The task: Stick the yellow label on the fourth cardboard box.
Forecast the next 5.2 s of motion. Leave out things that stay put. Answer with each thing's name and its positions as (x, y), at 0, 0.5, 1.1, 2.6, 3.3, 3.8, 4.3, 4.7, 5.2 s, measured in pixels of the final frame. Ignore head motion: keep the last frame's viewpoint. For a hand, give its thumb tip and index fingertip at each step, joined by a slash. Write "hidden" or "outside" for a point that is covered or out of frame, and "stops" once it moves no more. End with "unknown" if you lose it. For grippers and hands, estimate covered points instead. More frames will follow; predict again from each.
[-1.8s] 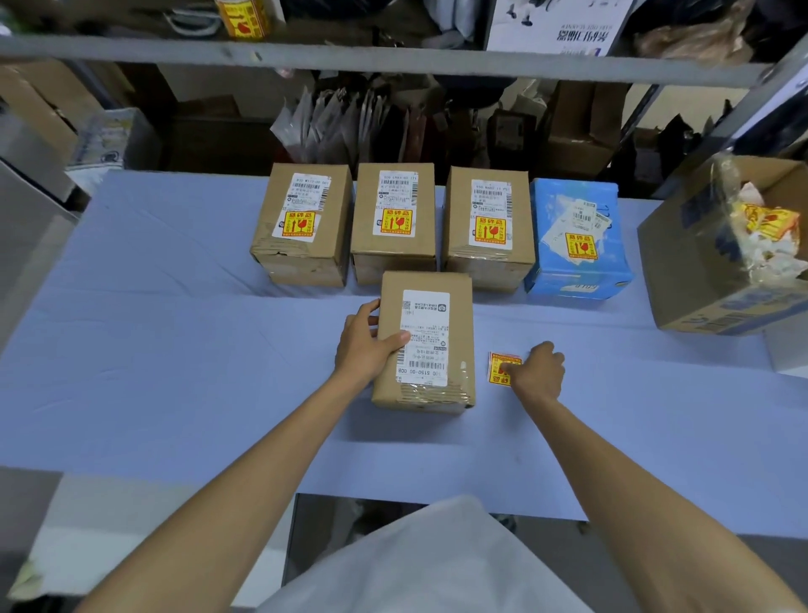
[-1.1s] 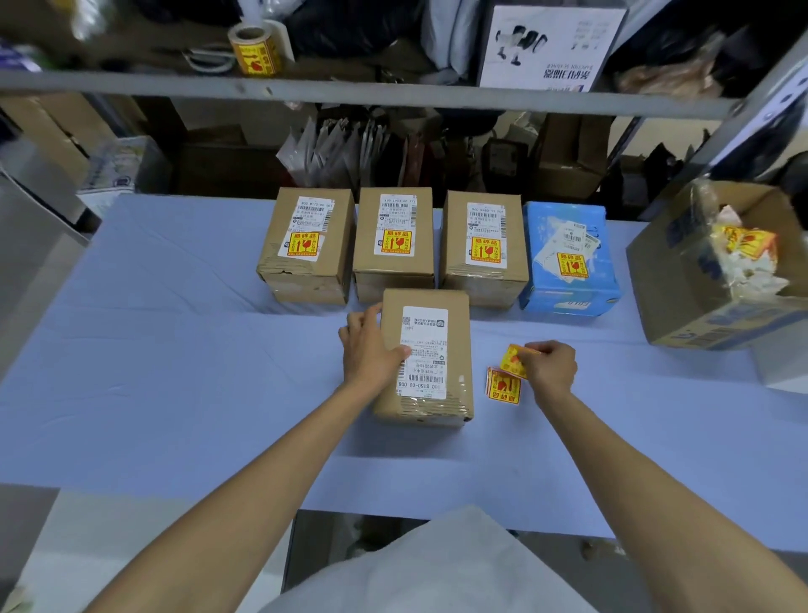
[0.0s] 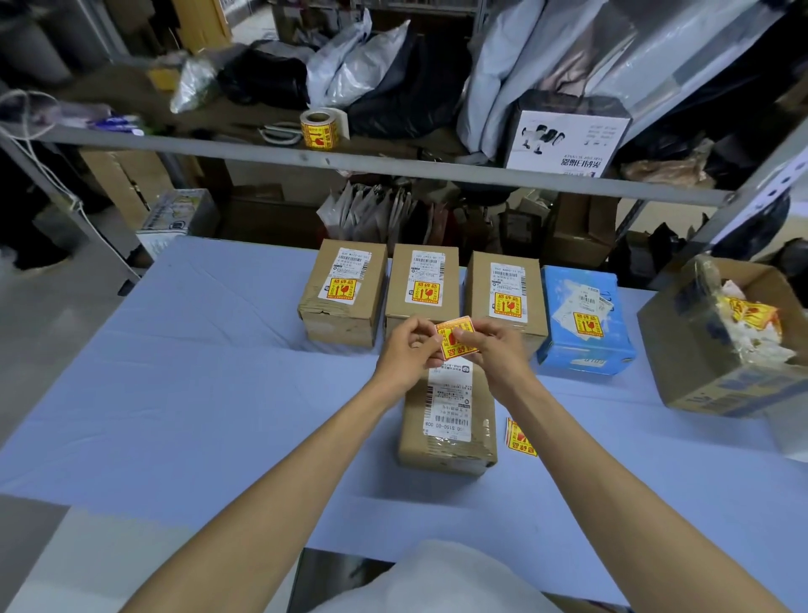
left hand: (439, 335)/(438, 336) (440, 343)/(442, 343) (443, 347)/(446, 350) (446, 330)/(453, 333) stops

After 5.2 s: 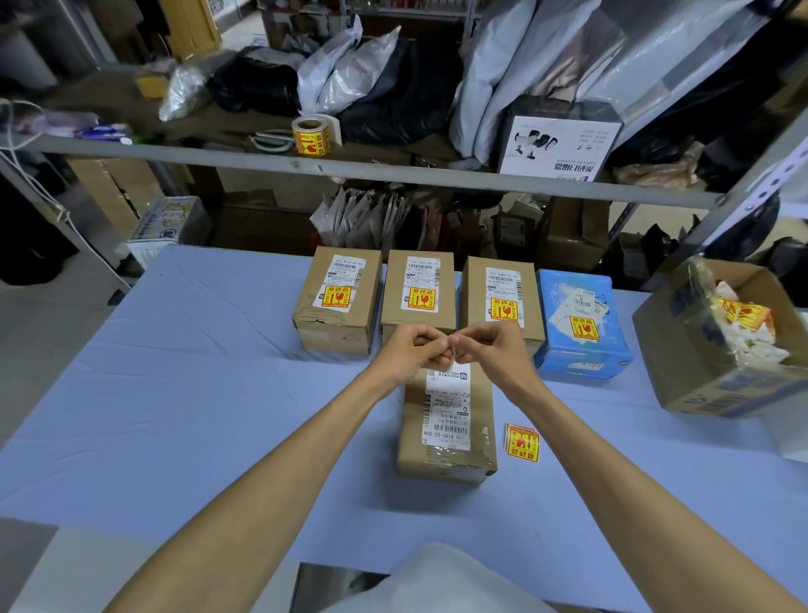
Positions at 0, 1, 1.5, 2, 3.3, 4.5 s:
yellow fragile label: (451, 346) (448, 346) (450, 345) (452, 337) stops
left hand: (446, 342)/(452, 346) (453, 318)/(449, 340) (446, 329)/(448, 341) (438, 334)/(440, 339) (426, 320)/(438, 349) (444, 330)/(441, 334)
right hand: (451, 339)/(447, 340) (454, 331)/(451, 336) (459, 334)/(454, 338) (472, 325)/(465, 331) (481, 322)/(477, 326) (469, 340)/(470, 336)

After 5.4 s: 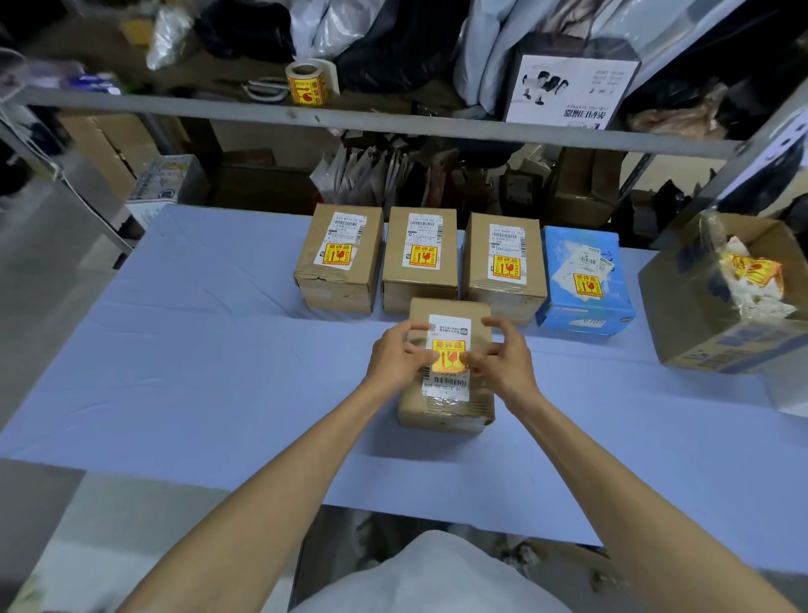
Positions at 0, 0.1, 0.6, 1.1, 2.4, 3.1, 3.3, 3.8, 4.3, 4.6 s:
white label backing paper: hidden hidden hidden hidden (409, 336) (462, 293) (478, 283) (494, 275) (500, 272) (520, 282)
left hand: (439, 353)/(433, 332) (437, 357)/(428, 334) (434, 366)/(419, 353) (440, 376)/(420, 351) (409, 349)/(422, 330) (477, 295)/(469, 289) (486, 290)/(478, 276) (494, 280)/(490, 272) (501, 280)/(504, 264) (522, 278)/(521, 273)
right hand: (463, 355)/(479, 329) (462, 358)/(482, 330) (458, 371)/(472, 352) (459, 370)/(471, 355) (465, 355)/(464, 351) (470, 288)/(466, 286) (482, 278)/(481, 274) (496, 272)/(504, 261) (504, 282)/(501, 266) (521, 279)/(528, 270)

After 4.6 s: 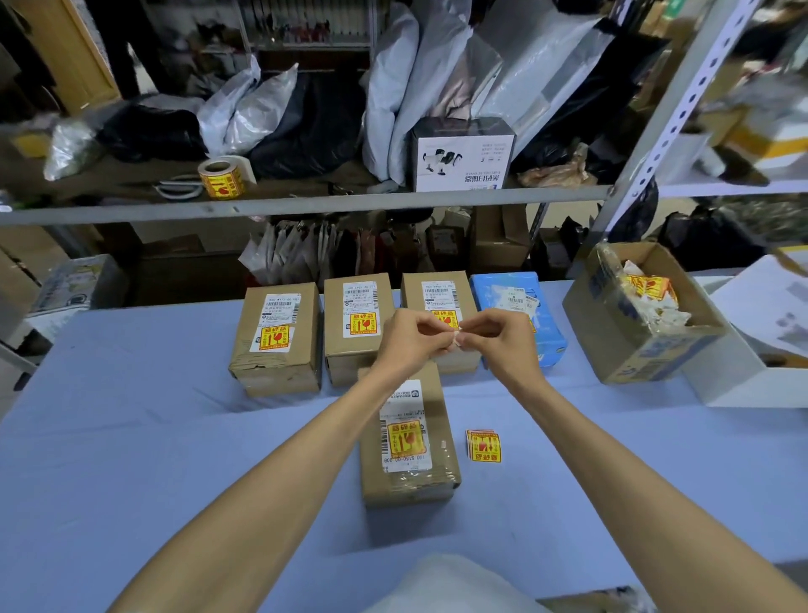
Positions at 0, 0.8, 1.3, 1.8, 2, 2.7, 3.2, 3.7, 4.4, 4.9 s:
brown cardboard box with white shipping label: (407, 434) (407, 434) (407, 434) (407, 434) (407, 434) (407, 434) (406, 430) (403, 431) (271, 472) (180, 436)
yellow fragile label: (405, 439) (405, 439) (405, 439) (405, 439) (405, 439) (405, 439) (405, 439) (403, 440) (269, 484) (168, 444)
white label backing paper: (456, 339) (571, 319) hidden hidden hidden hidden hidden hidden hidden hidden
left hand: (457, 335)/(455, 331) (549, 326)/(570, 319) (625, 283)/(633, 281) (627, 269)/(626, 261) (598, 274)/(596, 263) (406, 319)/(403, 305) (389, 419)/(361, 389) (392, 449)/(359, 409) (256, 499)/(205, 470) (152, 458)/(110, 427)
right hand: (456, 336)/(461, 326) (572, 321)/(578, 311) (678, 302)/(674, 295) (663, 277)/(678, 265) (627, 276)/(638, 265) (431, 312)/(440, 287) (423, 417)/(434, 377) (416, 439)/(430, 398) (284, 478)/(288, 426) (179, 443)/(190, 397)

